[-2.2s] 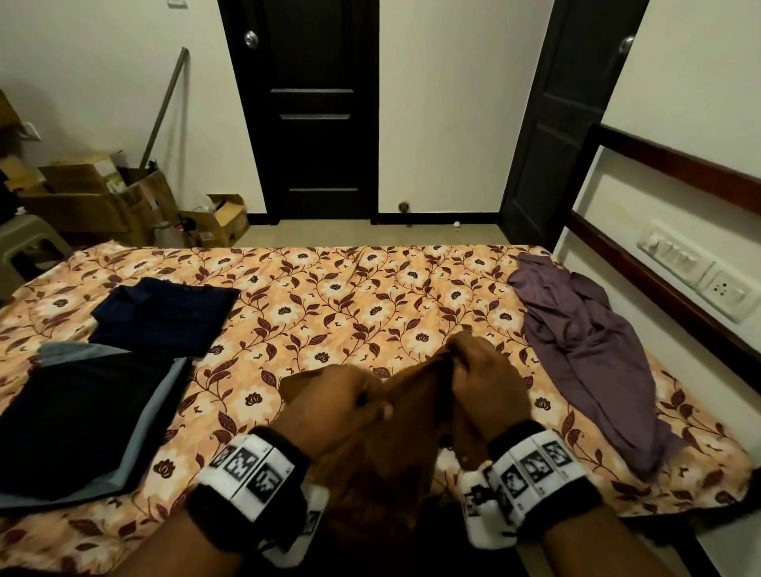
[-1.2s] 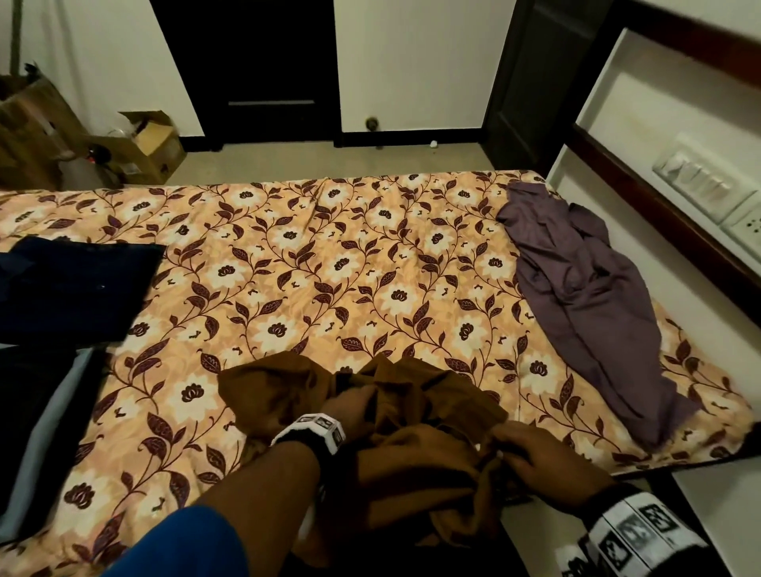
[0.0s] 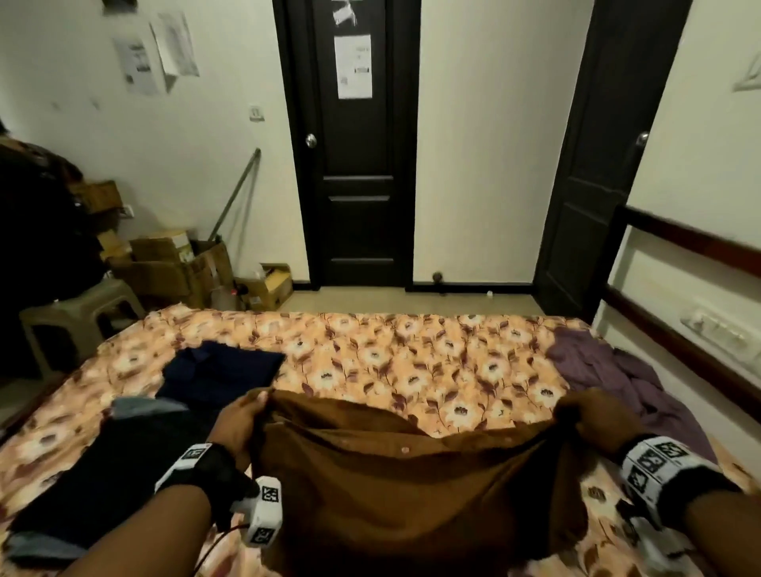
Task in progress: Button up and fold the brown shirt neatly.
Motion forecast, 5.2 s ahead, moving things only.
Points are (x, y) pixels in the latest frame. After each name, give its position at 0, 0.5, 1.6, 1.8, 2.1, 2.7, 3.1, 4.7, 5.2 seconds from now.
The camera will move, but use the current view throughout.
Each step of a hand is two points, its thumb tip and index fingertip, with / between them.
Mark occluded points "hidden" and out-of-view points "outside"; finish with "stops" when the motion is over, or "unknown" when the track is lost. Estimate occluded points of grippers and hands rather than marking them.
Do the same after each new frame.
brown button-up shirt: (410, 488) (362, 320) (408, 462) (404, 461) (392, 483) (426, 474) (405, 368) hidden (405, 123)
left hand: (266, 397)/(274, 397) (208, 302)/(209, 286) (309, 442)/(304, 434) (308, 427)/(309, 426) (209, 531)/(205, 510) (356, 481)/(353, 471) (238, 255)/(224, 259) unknown
right hand: (583, 432)/(555, 428) (589, 296)/(587, 279) (498, 448)/(489, 440) (489, 446)/(486, 443) (489, 446)/(483, 442) (588, 453)/(582, 450) (571, 290)/(569, 290) unknown

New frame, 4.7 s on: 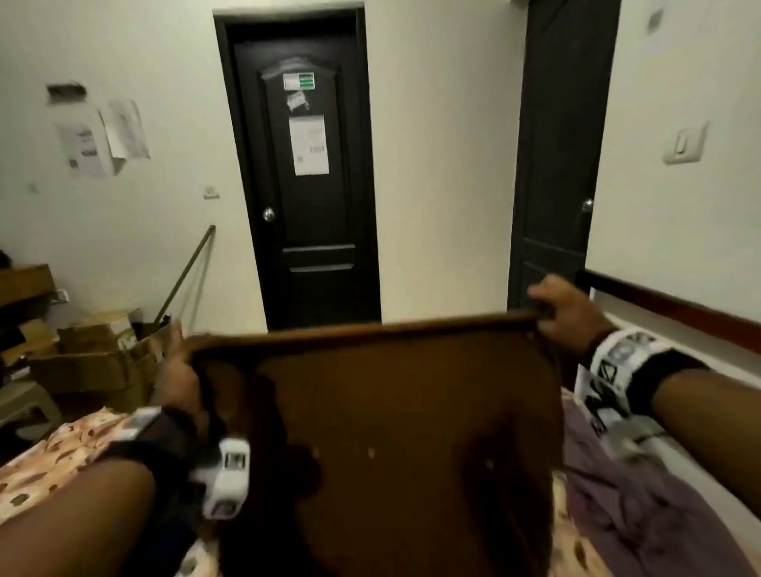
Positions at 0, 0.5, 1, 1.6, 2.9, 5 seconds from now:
brown button-up shirt: hidden (344, 212) outside (398, 573) outside outside

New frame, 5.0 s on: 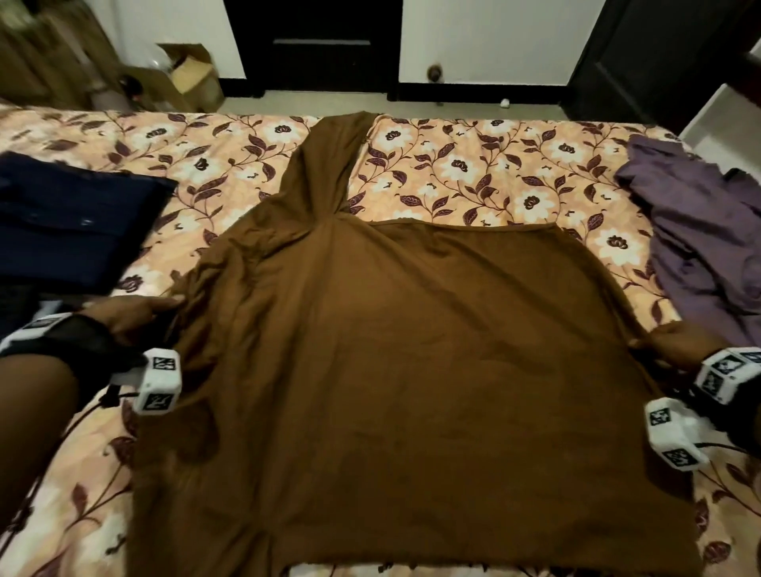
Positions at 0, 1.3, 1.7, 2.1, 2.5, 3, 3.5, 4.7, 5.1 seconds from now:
brown button-up shirt: (392, 381) (361, 388) (373, 369) (400, 365) (375, 384) (351, 371) (405, 309) (370, 364) (371, 359)
left hand: (181, 301)/(179, 311) (154, 420)/(105, 417) (340, 376)/(317, 349) (371, 384)/(340, 343) (341, 512)/(300, 445) (354, 416)/(335, 400) (342, 223)/(349, 208) (406, 487)/(376, 419) (399, 481)/(377, 421)
right hand: (632, 347)/(649, 358) (689, 522)/(716, 507) (618, 375)/(649, 352) (707, 344)/(687, 358) (651, 502)/(675, 486) (623, 406)/(643, 387) (567, 266)/(585, 276) (664, 413)/(690, 403) (543, 493)/(577, 447)

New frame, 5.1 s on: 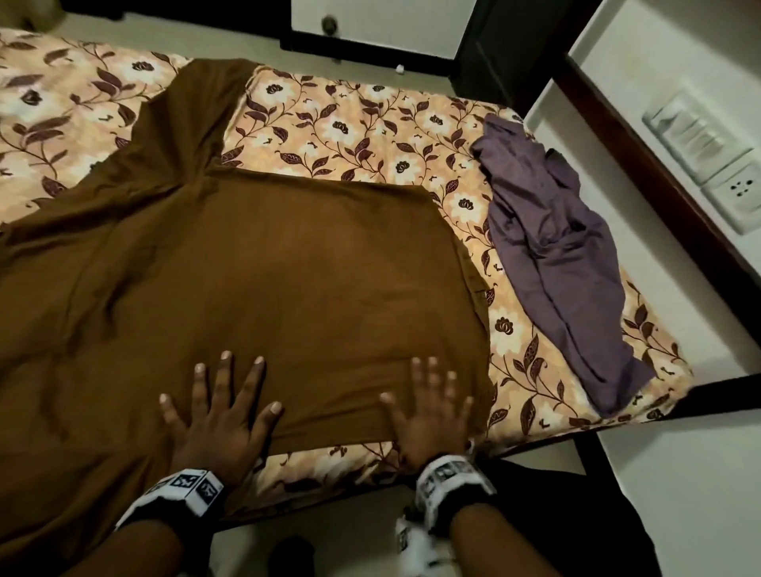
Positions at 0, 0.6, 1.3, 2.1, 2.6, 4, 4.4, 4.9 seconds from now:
brown button-up shirt: (244, 303) (233, 317) (246, 319) (261, 326) (242, 326) (247, 316) (248, 323) (238, 324)
left hand: (271, 400)/(253, 358) (282, 423)/(263, 371) (220, 480)/(201, 452) (25, 419)/(19, 433) outside (171, 352)/(140, 314) (220, 460)/(218, 404) (294, 350)/(283, 301)
right hand: (388, 395)/(417, 360) (403, 399)/(429, 364) (492, 398)/(496, 410) (498, 393)/(494, 411) (495, 412)/(504, 425) (473, 324)/(493, 331) (485, 426)/(495, 424) (320, 371)/(325, 336)

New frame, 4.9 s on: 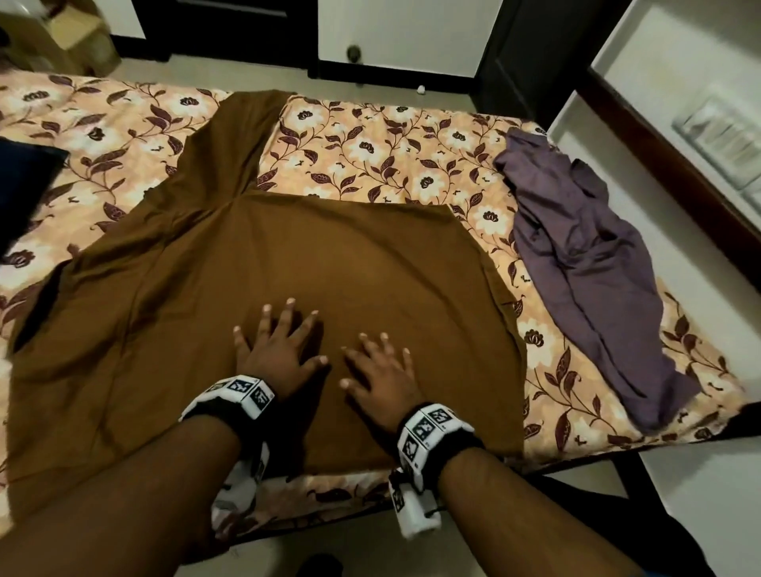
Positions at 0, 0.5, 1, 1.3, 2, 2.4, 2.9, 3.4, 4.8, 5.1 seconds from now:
brown button-up shirt: (274, 333) (327, 303) (321, 288) (325, 289) (281, 325) (279, 339) (287, 346) (284, 304) (288, 336) (275, 343)
left hand: (326, 358)/(315, 311) (281, 258)/(268, 240) (229, 212)/(221, 207) (256, 219)/(240, 203) (350, 331)/(331, 294) (226, 462)/(189, 412) (161, 413)/(124, 386) (214, 268)/(202, 241) (69, 468)/(34, 494) (27, 465)/(38, 489)
right hand: (351, 379)/(355, 345) (491, 277)/(500, 259) (456, 216)/(453, 211) (460, 219)/(464, 223) (441, 306)/(457, 278) (480, 394)/(516, 366) (472, 390)/(517, 368) (421, 280)/(440, 259) (485, 415)/(513, 419) (509, 403)/(509, 425)

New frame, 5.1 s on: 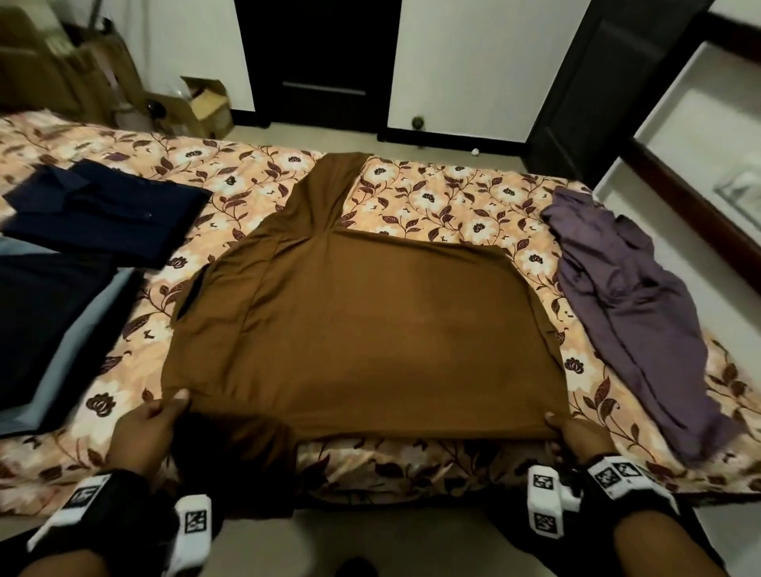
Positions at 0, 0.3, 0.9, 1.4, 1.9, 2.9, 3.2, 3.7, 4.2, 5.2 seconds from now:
brown button-up shirt: (357, 333) (355, 295) (354, 292) (352, 295) (325, 294) (352, 292) (352, 289) (364, 288) (362, 287) (343, 282)
left hand: (189, 391)/(189, 413) (213, 272)/(204, 282) unknown
right hand: (547, 413)/(547, 433) (551, 347)/(552, 355) (503, 329)/(512, 335) (275, 454)/(295, 412) (314, 232)/(316, 221) (448, 342)/(461, 314) (487, 336)/(504, 311) (508, 341)/(535, 316) (475, 348)/(488, 332) (417, 128)/(421, 126)

